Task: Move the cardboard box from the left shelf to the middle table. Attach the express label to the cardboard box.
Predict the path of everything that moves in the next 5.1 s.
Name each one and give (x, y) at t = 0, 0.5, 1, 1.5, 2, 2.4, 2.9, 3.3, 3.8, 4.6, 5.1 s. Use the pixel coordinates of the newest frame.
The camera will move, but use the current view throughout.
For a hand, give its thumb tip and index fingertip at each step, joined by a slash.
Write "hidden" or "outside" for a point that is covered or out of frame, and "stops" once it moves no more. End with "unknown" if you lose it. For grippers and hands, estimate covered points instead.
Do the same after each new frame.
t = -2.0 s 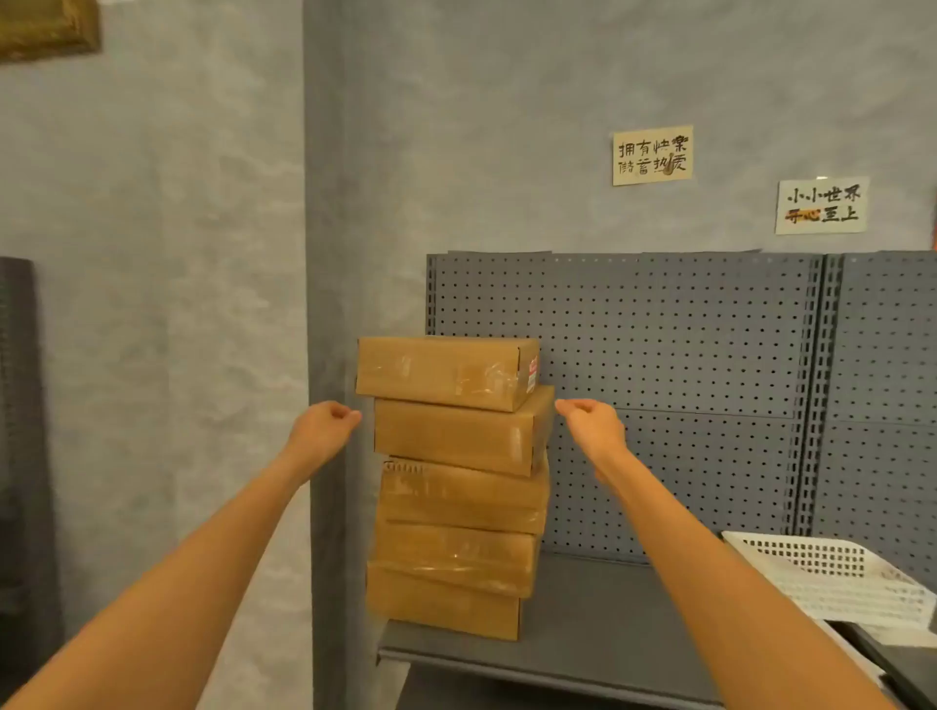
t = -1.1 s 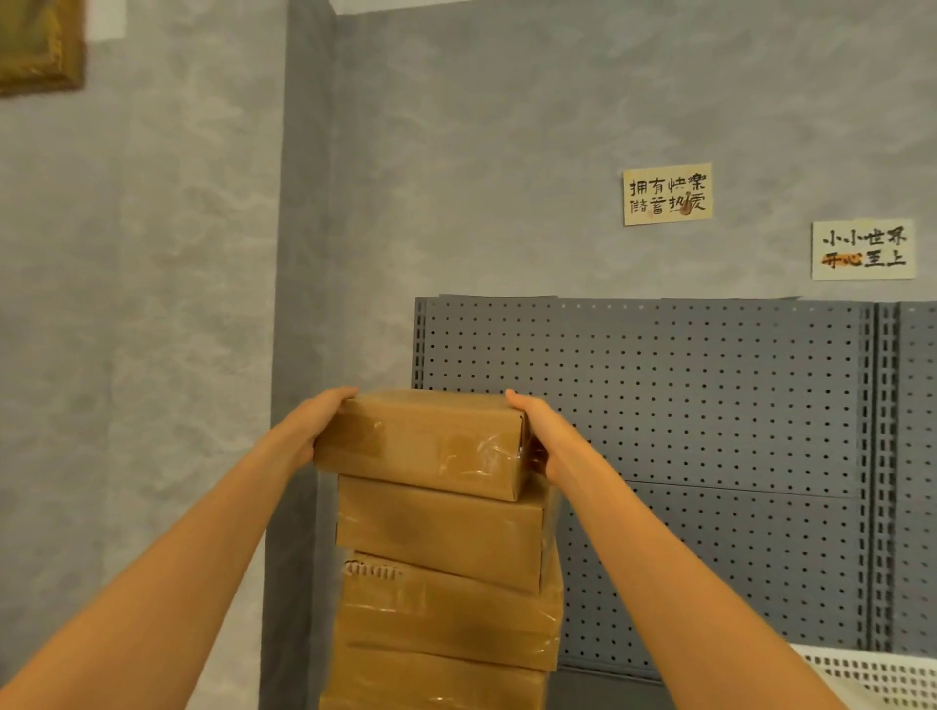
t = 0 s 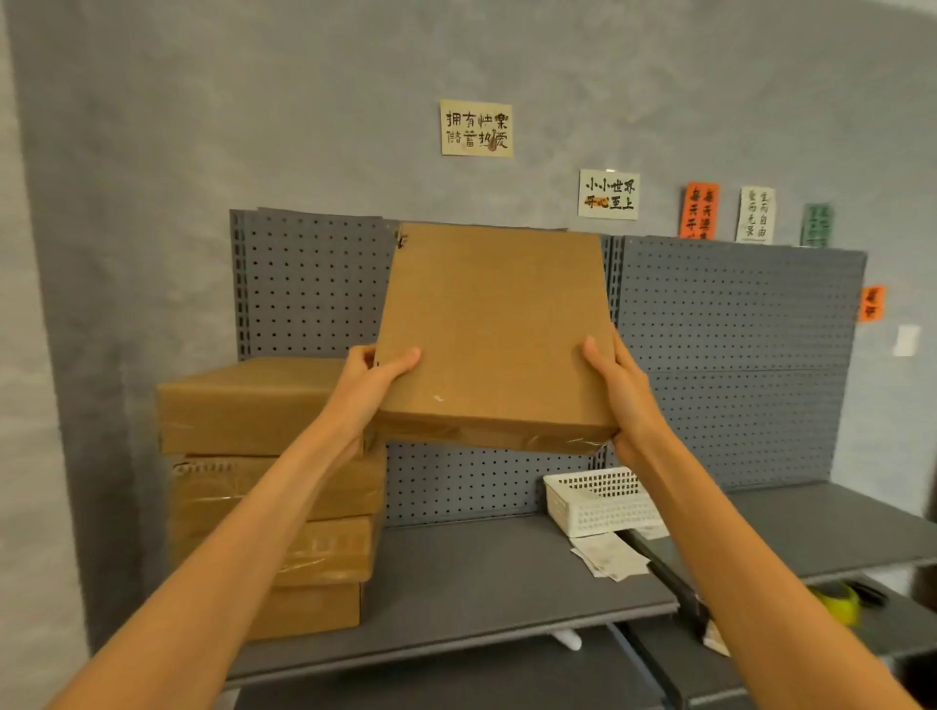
brown cardboard box: (495, 334) (514, 453) (499, 538) (496, 546) stops
white express label: hidden hidden hidden hidden hidden (598, 548) (603, 549) (612, 550) (611, 513) (588, 464) (589, 464)
left hand: (418, 345)/(394, 346) (459, 454)/(443, 450) (452, 528)/(436, 543) (454, 533)/(435, 551) (458, 528)/(440, 502) (534, 506)/(532, 492) (547, 498)/(551, 499) (547, 496)/(552, 498) (552, 488)/(558, 489) stops
right hand: (582, 340)/(600, 323) (581, 447)/(590, 433) (551, 514)/(550, 522) (543, 521)/(543, 533) (538, 519)/(544, 532) (575, 511)/(581, 518) (614, 548)/(636, 550) (633, 546)/(642, 546) (627, 513)/(630, 515) (601, 470)/(606, 470) (602, 470)/(605, 471)

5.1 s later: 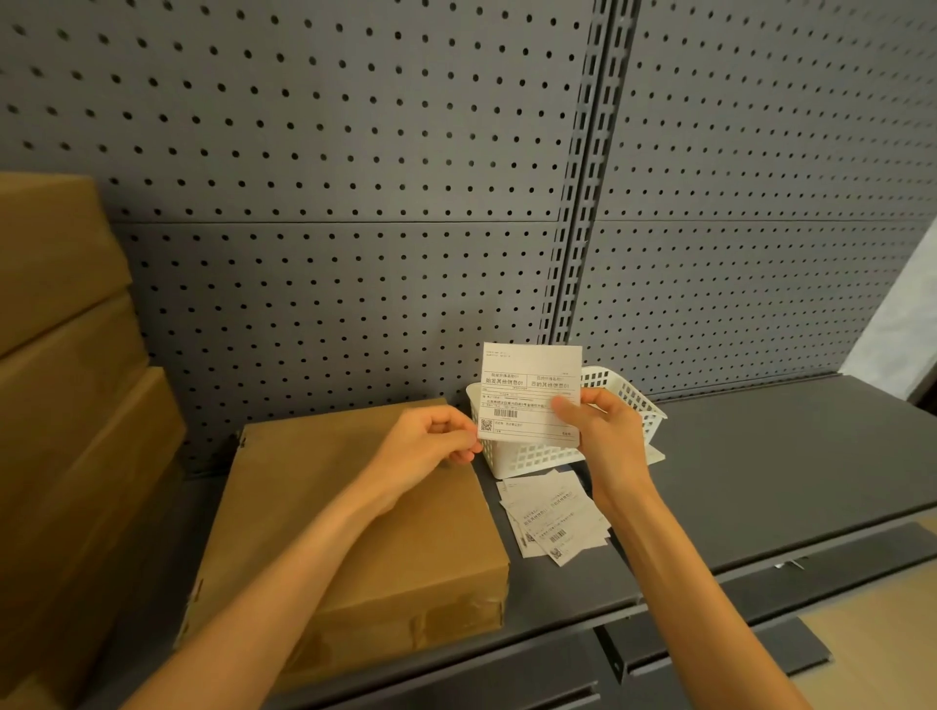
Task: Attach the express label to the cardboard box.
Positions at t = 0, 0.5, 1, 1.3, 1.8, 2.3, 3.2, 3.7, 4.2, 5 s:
white express label: (530, 394) (529, 393) (509, 418) (496, 425) (487, 425) (512, 418) (641, 380) (679, 388) (656, 394) (557, 330)
translucent label backing paper: hidden hidden hidden hidden hidden (476, 392) (521, 391) (533, 398) (545, 406) hidden
left hand: (472, 436)/(480, 437) (474, 436)/(481, 437) (473, 438)/(478, 439) (473, 440)/(479, 441) (477, 443)/(482, 443) (456, 426)/(463, 432) (463, 377)/(473, 383) (522, 377)/(530, 382) (524, 394)/(518, 400) (531, 341)/(525, 358)
right hand: (552, 400)/(558, 402) (550, 401)/(558, 402) (531, 429)/(550, 411) (494, 435)/(492, 423) (487, 433)/(478, 439) (559, 404)/(549, 418) (704, 395)/(686, 395) (716, 391)/(701, 394) (684, 391)/(672, 397) (534, 368)/(520, 363)

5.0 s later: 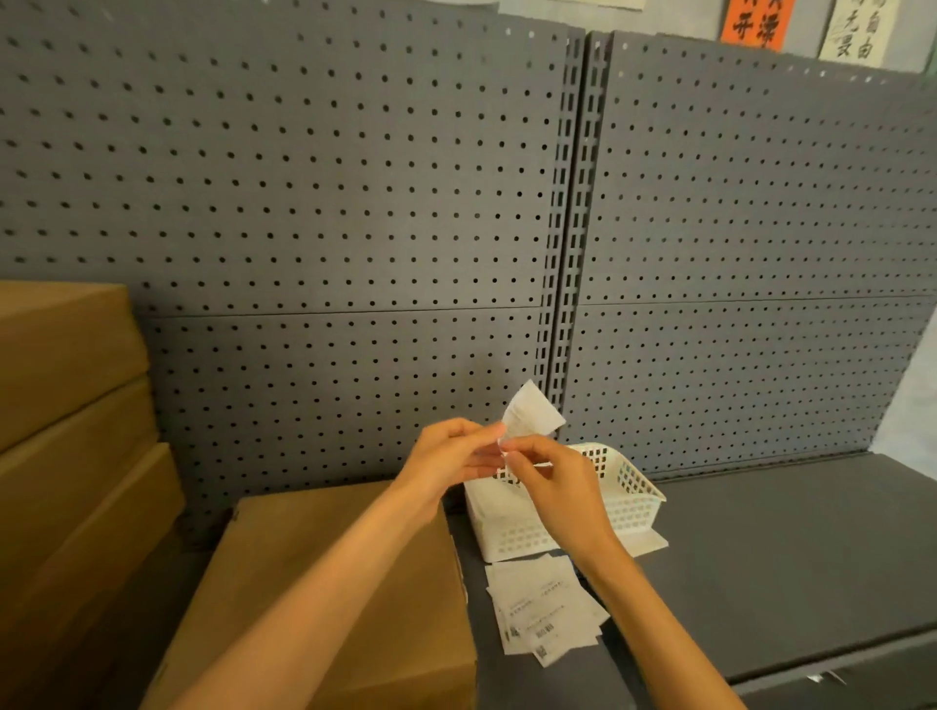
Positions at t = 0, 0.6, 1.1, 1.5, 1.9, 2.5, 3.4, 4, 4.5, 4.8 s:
white express label: (530, 414) (408, 457) (332, 493) (332, 529) (331, 545) (329, 547) (331, 544) (334, 547) (342, 543) (346, 544)
left hand: (506, 424)/(503, 439) (367, 457)/(385, 464) (295, 518)/(294, 522) (294, 551)/(290, 551) (299, 567)/(292, 569) (296, 573)/(272, 570) (349, 598)/(330, 527) (327, 582)/(313, 538) (332, 551)/(310, 515) (346, 554)/(317, 510)
right hand: (509, 451)/(495, 445) (446, 454)/(455, 450) (370, 496)/(374, 520) (364, 532)/(377, 557) (364, 544)/(373, 565) (363, 545)/(372, 561) (366, 533)/(369, 559) stops

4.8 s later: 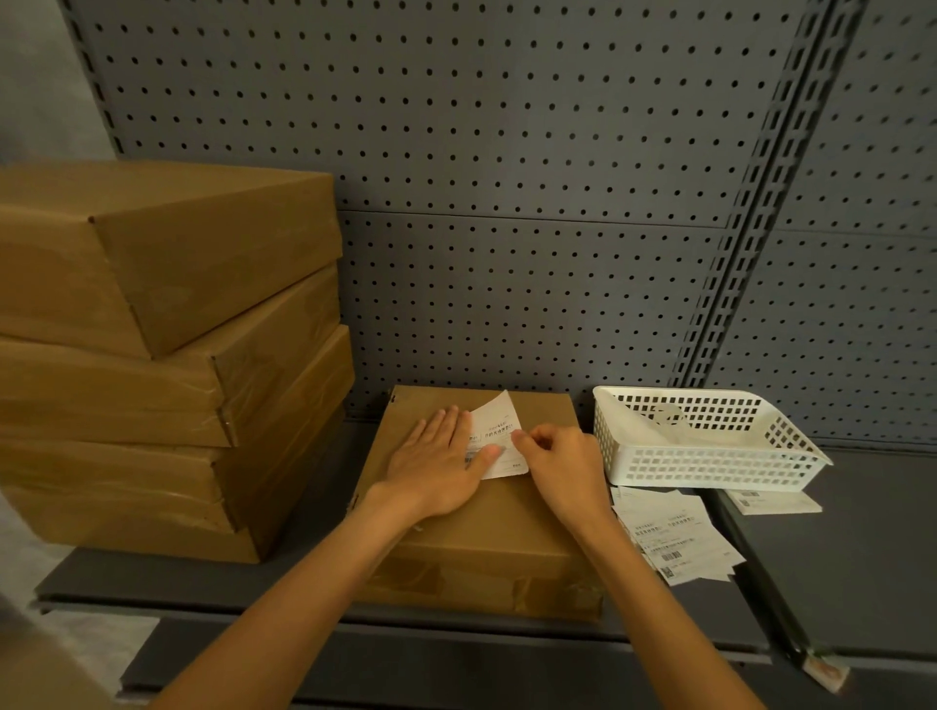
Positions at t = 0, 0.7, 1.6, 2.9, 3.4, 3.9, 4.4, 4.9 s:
left hand: (494, 444)/(465, 404) (487, 443)/(477, 408) (445, 435)/(443, 403) (459, 439)/(459, 401) (458, 476)/(456, 410) (454, 466)/(455, 411) (506, 453)/(493, 402) (467, 458)/(466, 413)
right hand: (514, 428)/(515, 454) (525, 436)/(540, 470) (449, 437)/(455, 408) (524, 436)/(533, 408) (519, 434)/(532, 405) (507, 457)/(507, 420) (539, 459)/(538, 422) (538, 457)/(538, 420)

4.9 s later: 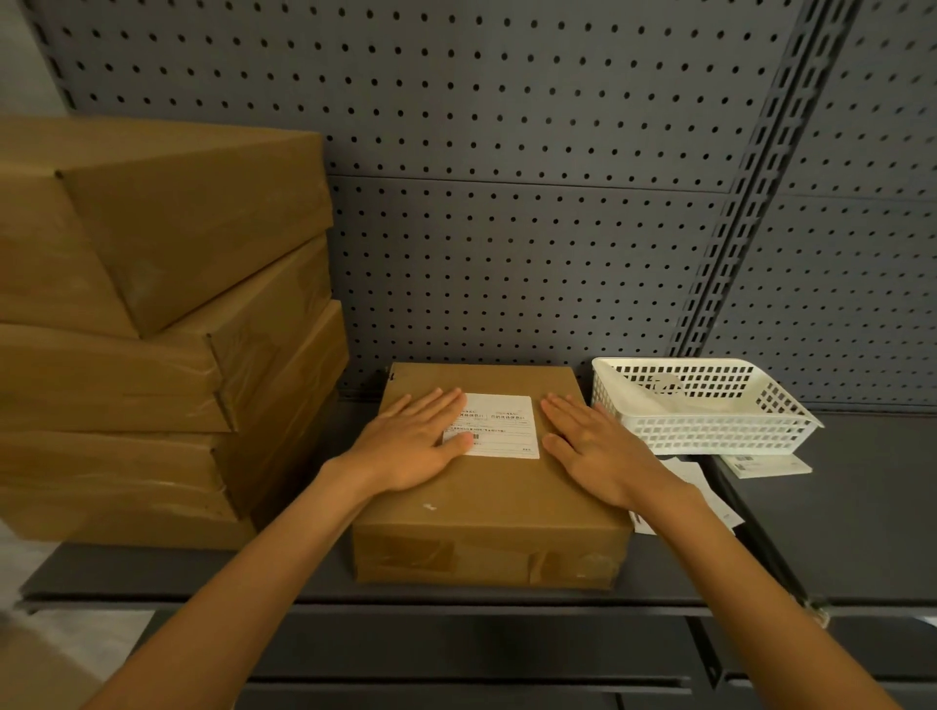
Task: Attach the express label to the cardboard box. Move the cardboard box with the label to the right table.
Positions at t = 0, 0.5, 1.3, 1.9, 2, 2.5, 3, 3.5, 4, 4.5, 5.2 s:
brown cardboard box: (489, 471) (489, 471) (489, 471) (489, 471) (489, 471) (489, 471) (489, 469) (543, 420) outside hidden hidden
left hand: (473, 434)/(469, 388) (450, 426)/(458, 390) (453, 433)/(459, 389) (465, 468)/(473, 422) (462, 470)/(471, 426) (458, 464)/(466, 422) (408, 450)/(387, 467) (441, 435)/(425, 414) outside/(875, 347) unknown
right hand: (545, 430)/(541, 393) (528, 440)/(514, 401) (509, 443)/(515, 391) (519, 428)/(518, 391) (518, 429)/(517, 391) (540, 514)/(533, 450) (581, 464)/(581, 474) (668, 483)/(664, 451) outside unknown

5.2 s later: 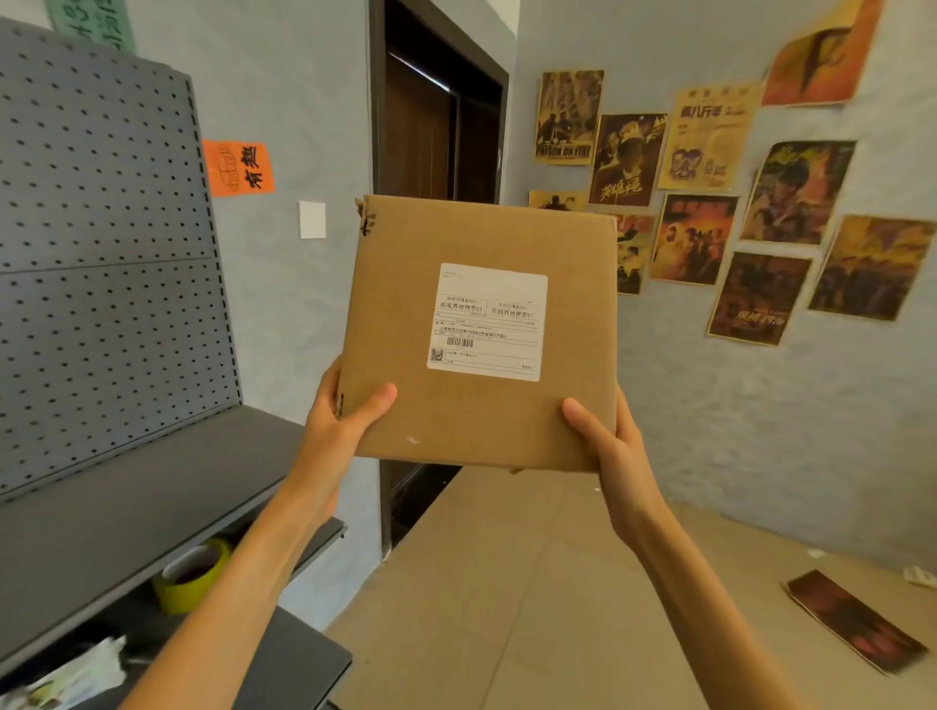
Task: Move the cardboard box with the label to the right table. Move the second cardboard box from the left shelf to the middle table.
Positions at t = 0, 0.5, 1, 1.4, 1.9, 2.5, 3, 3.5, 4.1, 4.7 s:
brown cardboard box: (480, 334) (446, 286) (352, 280) (277, 346) (234, 402) (229, 420) stops
left hand: (393, 382)/(368, 348) (396, 324)/(365, 306) (320, 310)/(279, 305) (243, 363)/(210, 377) (195, 407)/(171, 436) (179, 424)/(160, 451) (172, 430)/(151, 455) (157, 419)/(95, 438) (147, 632)/(75, 607) unknown
right hand: (563, 403)/(580, 356) (512, 320)/(516, 295) (414, 294)/(410, 281) (335, 336)/(333, 334) (281, 375)/(284, 385) (272, 388)/(277, 402) (267, 390)/(273, 402) (267, 379)/(268, 364) (288, 461)/(255, 441) outside

